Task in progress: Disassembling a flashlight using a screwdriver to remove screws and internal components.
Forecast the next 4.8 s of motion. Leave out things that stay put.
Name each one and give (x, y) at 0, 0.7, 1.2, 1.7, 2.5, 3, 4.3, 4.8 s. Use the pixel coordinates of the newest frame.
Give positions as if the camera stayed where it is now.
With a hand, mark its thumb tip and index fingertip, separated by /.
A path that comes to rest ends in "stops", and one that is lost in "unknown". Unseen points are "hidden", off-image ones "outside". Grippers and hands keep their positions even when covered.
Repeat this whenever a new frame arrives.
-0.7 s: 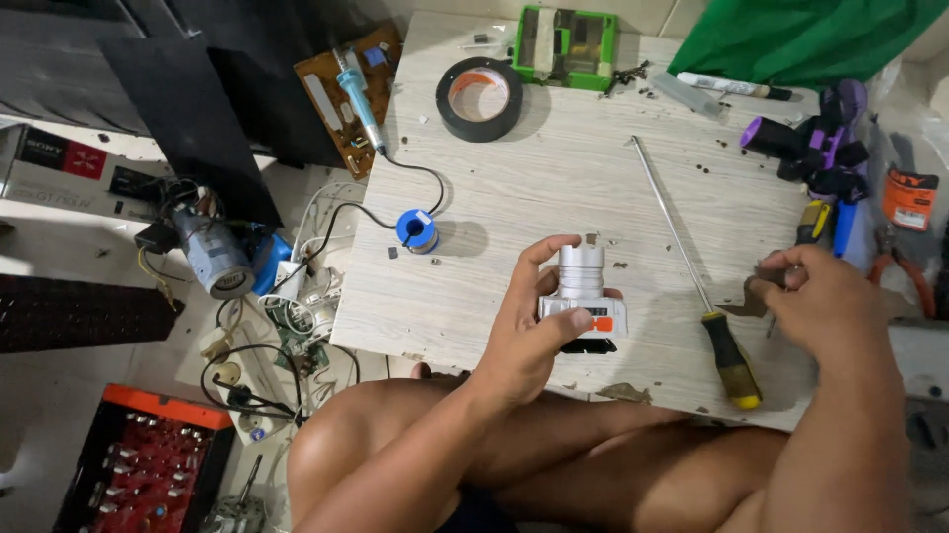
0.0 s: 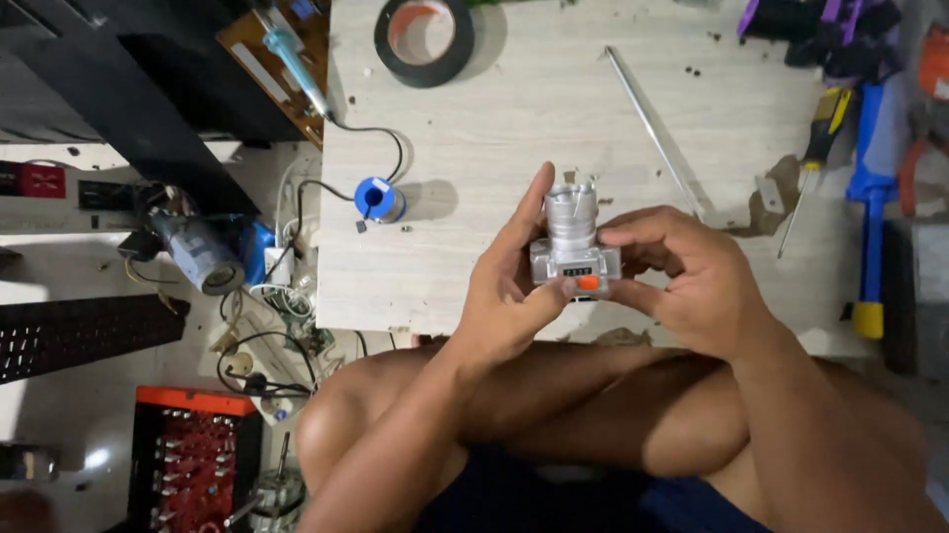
silver headlamp flashlight with black back: (574, 244) (590, 226) (603, 256) (601, 257) (590, 244) (580, 241) (590, 237) (584, 231)
left hand: (568, 280)/(538, 169) (574, 288)/(556, 182) (577, 302)/(584, 225) (575, 311)/(589, 225) (571, 305)/(564, 185) (566, 287)/(560, 182) (566, 259)/(564, 187) (534, 222)/(570, 209)
right hand: (602, 284)/(606, 232) (627, 284)/(640, 232) (614, 286)/(634, 240) (614, 290)/(632, 247) (612, 306)/(632, 242) (605, 304)/(613, 242) (623, 293)/(634, 219) (637, 265)/(641, 217)

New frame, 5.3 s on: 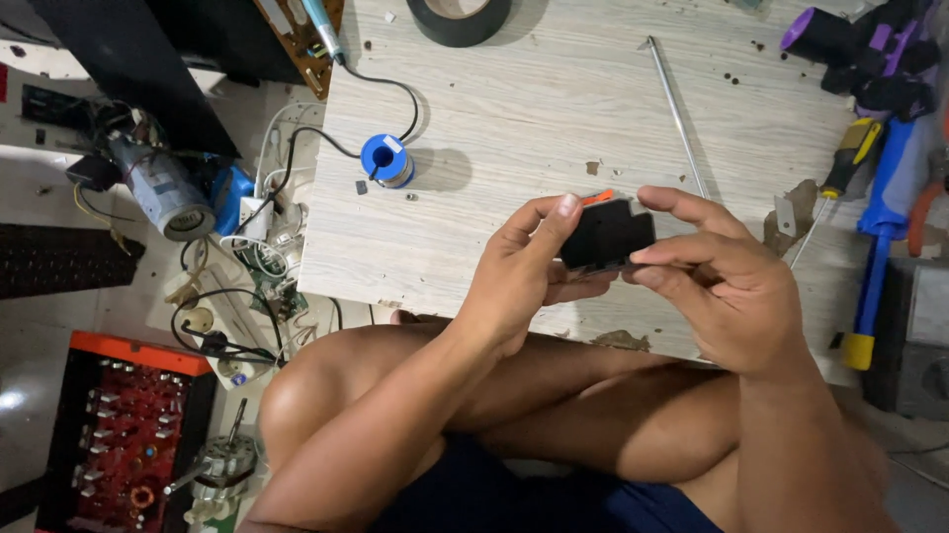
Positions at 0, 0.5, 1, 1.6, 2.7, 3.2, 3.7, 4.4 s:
silver headlamp flashlight with black back: (607, 234) (605, 241) (613, 241) (581, 210) (586, 225) (573, 246) (579, 213) (590, 222)
small yellow and black screwdriver: (833, 187) (833, 187) (833, 187) (833, 187) outside (945, 248) (856, 358) (730, 348)
left hand: (566, 207)/(592, 206) (557, 204)/(584, 213) (547, 204)/(585, 206) (524, 193)/(543, 175) (527, 237)/(590, 143) (507, 248)/(567, 175) (531, 230)/(563, 144) (549, 236)/(567, 147)
right hand: (639, 281)/(640, 261) (647, 281)/(653, 268) (658, 277)/(667, 262) (757, 226)/(758, 208) outside (917, 263)/(925, 202) (818, 355)/outside (694, 361)/(832, 379)

